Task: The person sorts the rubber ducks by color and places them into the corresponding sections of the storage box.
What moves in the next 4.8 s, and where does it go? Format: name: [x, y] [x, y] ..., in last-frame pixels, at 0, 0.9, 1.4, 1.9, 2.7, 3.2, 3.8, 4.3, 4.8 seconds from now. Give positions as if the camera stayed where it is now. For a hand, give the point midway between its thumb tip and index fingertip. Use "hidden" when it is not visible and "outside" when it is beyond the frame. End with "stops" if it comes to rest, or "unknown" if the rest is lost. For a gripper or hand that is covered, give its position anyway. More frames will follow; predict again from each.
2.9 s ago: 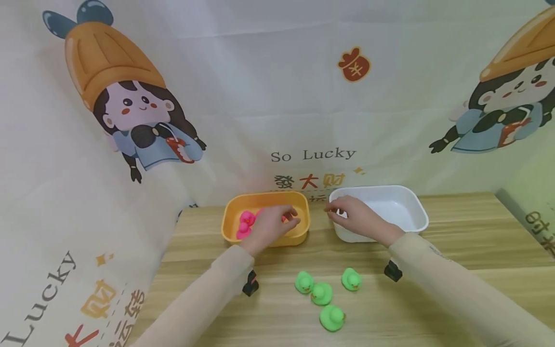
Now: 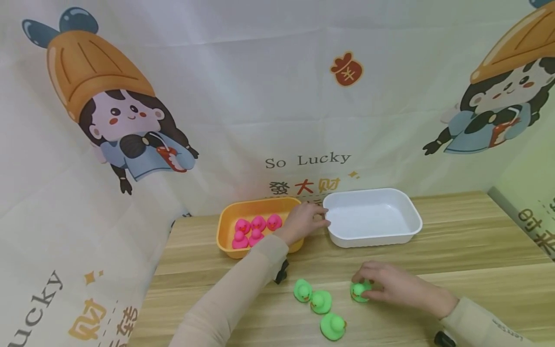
green rubber duck: [360, 292] [368, 264] [360, 226] [350, 212] [340, 215] stops
right hand: [344, 283] [353, 255] [346, 221] [337, 207] [328, 209] [328, 208] [328, 215] [329, 238] [326, 283]

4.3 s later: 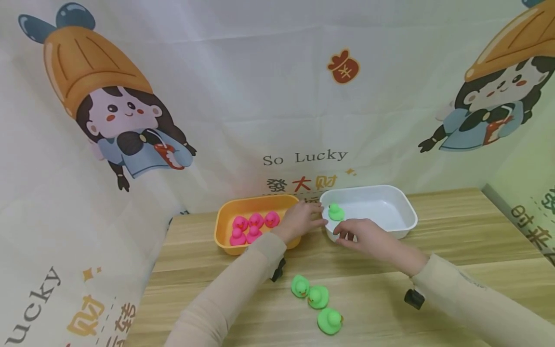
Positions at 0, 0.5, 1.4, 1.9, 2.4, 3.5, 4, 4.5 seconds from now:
green rubber duck: [330, 321] [330, 321] [333, 321] [338, 322] [343, 322] [358, 249] [355, 218] [355, 206]
right hand: [326, 235] [323, 279] [324, 311] [329, 313] [332, 312] [345, 243] [343, 214] [343, 200]

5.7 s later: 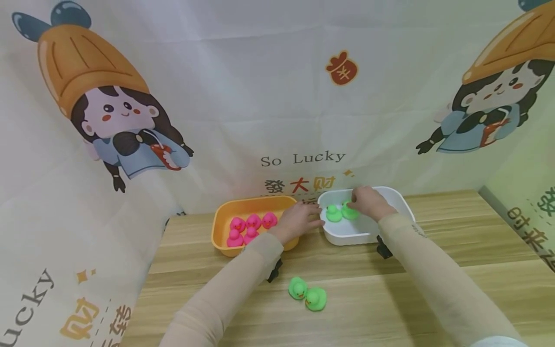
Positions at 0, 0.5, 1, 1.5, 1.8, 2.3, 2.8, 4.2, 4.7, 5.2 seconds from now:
green rubber duck: [316, 299] [316, 299] [316, 299] [316, 299] [316, 299] [316, 300] [321, 302] [369, 239] [375, 216] [375, 204]
right hand: [339, 203] [336, 208] [332, 225] [320, 261] [310, 280] [303, 291] [308, 292] [354, 232] [358, 211] [358, 200]

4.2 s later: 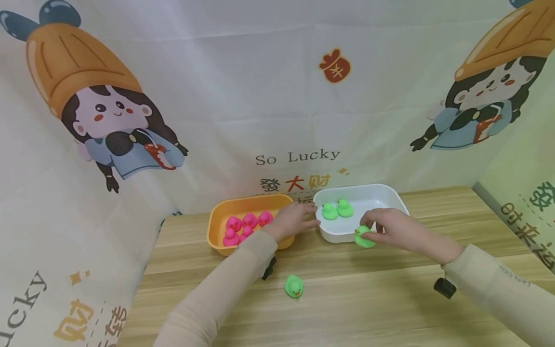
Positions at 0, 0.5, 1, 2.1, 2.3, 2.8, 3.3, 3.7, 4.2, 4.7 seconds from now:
green rubber duck: [364, 236] [370, 214] [370, 202] [362, 206] stops
right hand: [349, 230] [353, 209] [353, 198] [346, 202] [346, 201] [345, 202] [346, 200] [339, 204] [324, 230] [303, 268]

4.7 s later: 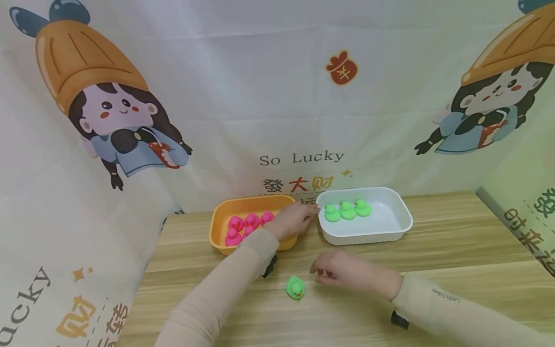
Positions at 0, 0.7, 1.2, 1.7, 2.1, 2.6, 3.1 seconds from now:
green rubber duck: [296, 287] [295, 288] [309, 294] [331, 283] [353, 253] [364, 224] [361, 223]
right hand: [306, 269] [289, 283] [301, 287] [320, 274] [340, 247] [352, 218] [348, 216]

